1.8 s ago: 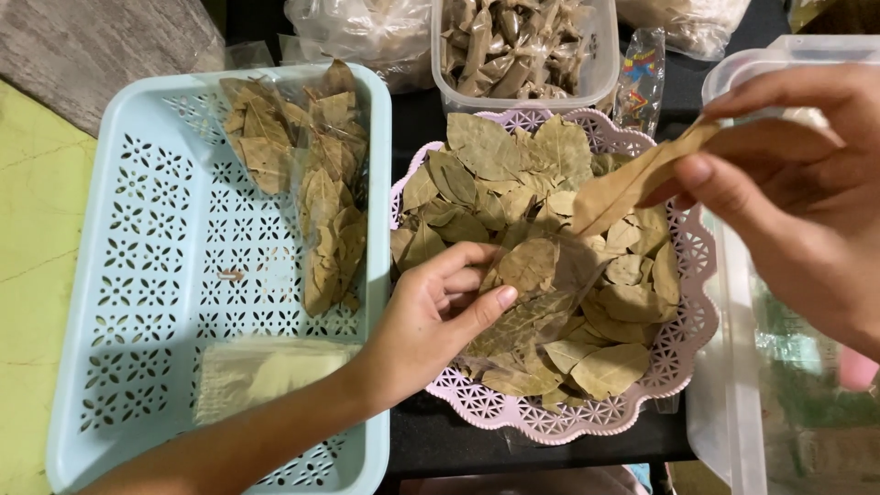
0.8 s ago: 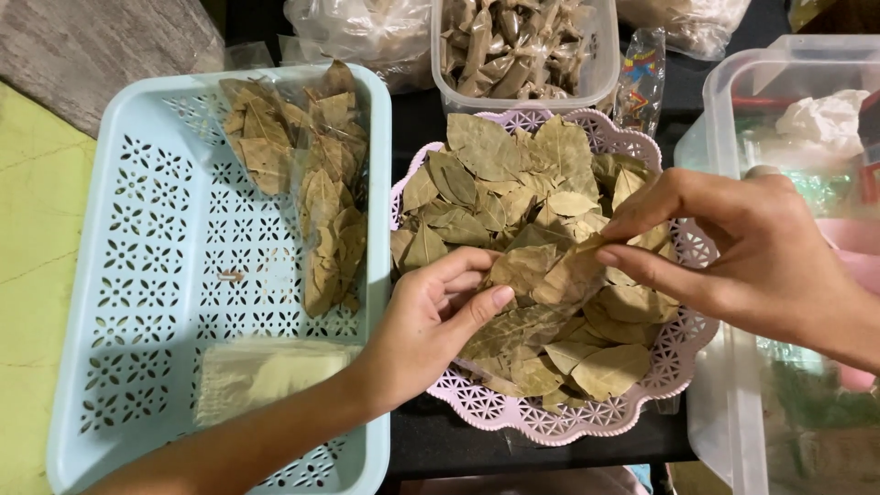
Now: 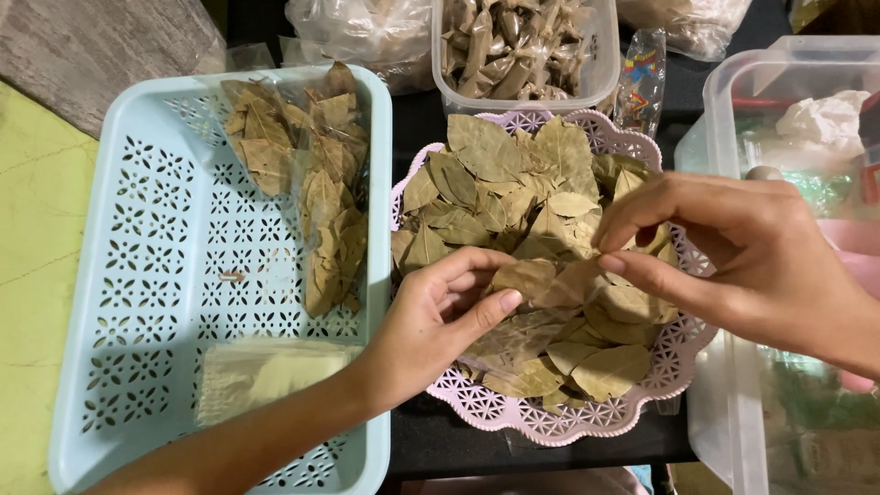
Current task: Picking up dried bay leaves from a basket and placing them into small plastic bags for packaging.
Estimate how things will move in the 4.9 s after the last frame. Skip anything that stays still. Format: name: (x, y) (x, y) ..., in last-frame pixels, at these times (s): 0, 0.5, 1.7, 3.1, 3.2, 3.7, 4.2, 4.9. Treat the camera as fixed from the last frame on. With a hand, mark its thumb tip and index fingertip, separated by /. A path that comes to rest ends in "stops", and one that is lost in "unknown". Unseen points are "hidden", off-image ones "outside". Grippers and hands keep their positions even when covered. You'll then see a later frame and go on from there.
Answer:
small clear bag of bay leaves: (525, 316) (517, 324) (513, 334) (510, 338) (510, 338) (505, 334) (512, 330) (512, 326)
long tan dried bay leaf: (572, 282) (564, 294) (568, 300) (552, 314) (550, 318) (516, 339) (517, 335) (520, 330)
left hand: (513, 305)/(522, 273) (512, 306)/(520, 278) (509, 320)/(509, 298) (508, 304)/(515, 279) (509, 306)/(516, 283) (510, 306)/(518, 289) (502, 299)/(517, 289) (500, 297)/(502, 280)
right hand: (609, 270)/(599, 253) (599, 291)/(589, 260) (613, 286)/(605, 264) (596, 298)/(588, 285) (592, 308)/(582, 291) (567, 319)/(545, 311) (579, 326)/(546, 301) (566, 320)/(534, 260)

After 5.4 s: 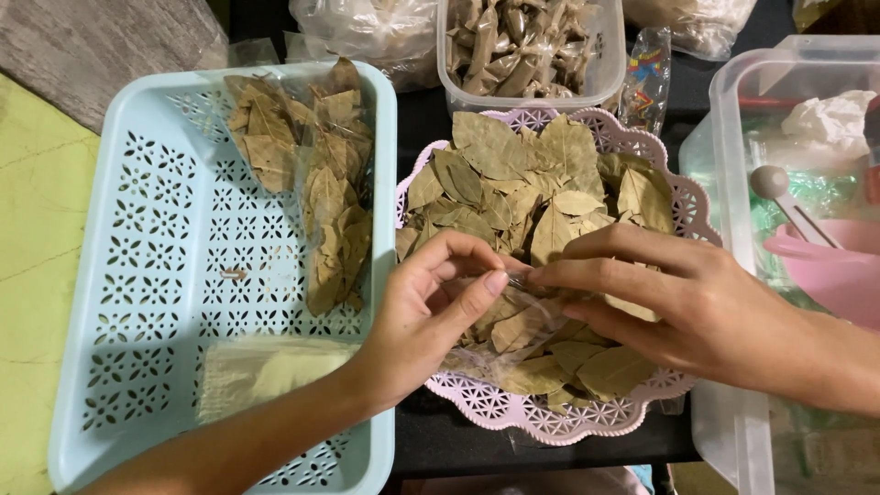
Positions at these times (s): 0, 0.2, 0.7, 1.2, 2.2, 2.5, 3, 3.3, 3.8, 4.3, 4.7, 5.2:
small clear bag of bay leaves: (512, 327) (512, 328) (515, 319) (519, 325) (548, 320) (572, 340) (424, 224) (241, 158) (265, 162) (264, 180) (265, 157) (275, 174)
long tan dried bay leaf: (520, 327) (520, 327) (528, 318) (524, 325) (564, 306) (466, 254) (319, 175) (238, 132) (267, 144) (274, 161) (266, 132) (278, 155)
left hand: (498, 288)/(502, 274) (500, 282)/(504, 269) (493, 280)/(498, 263) (496, 284)/(502, 272) (515, 306)/(513, 291) (535, 334)/(537, 314) (371, 190)/(368, 177) (185, 131)/(173, 121) (227, 132)/(217, 124) (234, 140)/(212, 113) (213, 130)/(207, 104) (243, 149)/(221, 113)
right hand: (570, 315)/(532, 272) (570, 322)/(544, 292) (577, 308)/(550, 251) (566, 335)/(523, 281) (621, 252)/(597, 215) (636, 239)/(582, 222) (602, 270)/(560, 259) (593, 286)/(556, 273) (579, 299)/(547, 289) (579, 303)/(551, 287) (579, 311)/(552, 299) (577, 316)/(553, 303)

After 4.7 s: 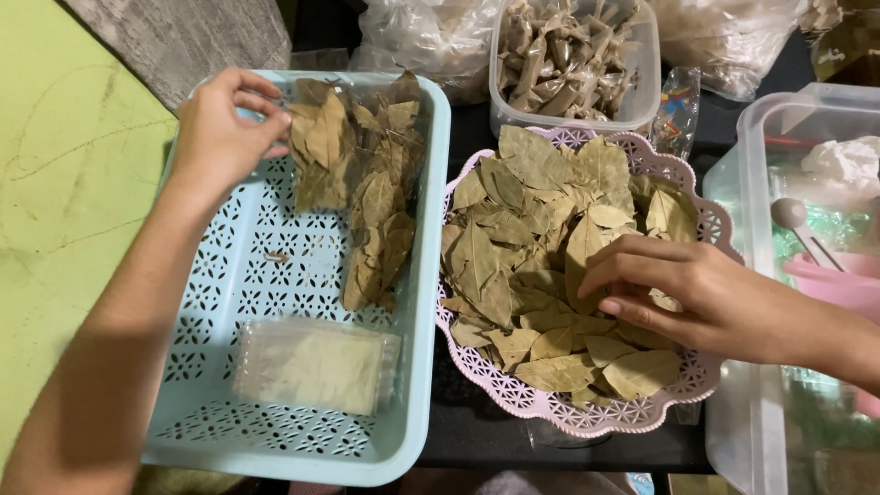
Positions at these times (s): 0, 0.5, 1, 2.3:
small clear bag of bay leaves: (322, 153) (329, 169) (333, 173) (329, 133)
long tan dried bay leaf: (326, 131) (335, 152) (341, 155) (329, 125)
left hand: (281, 124)/(279, 101) (306, 143)/(290, 110) (327, 171)/(301, 121) (332, 163)/(291, 104)

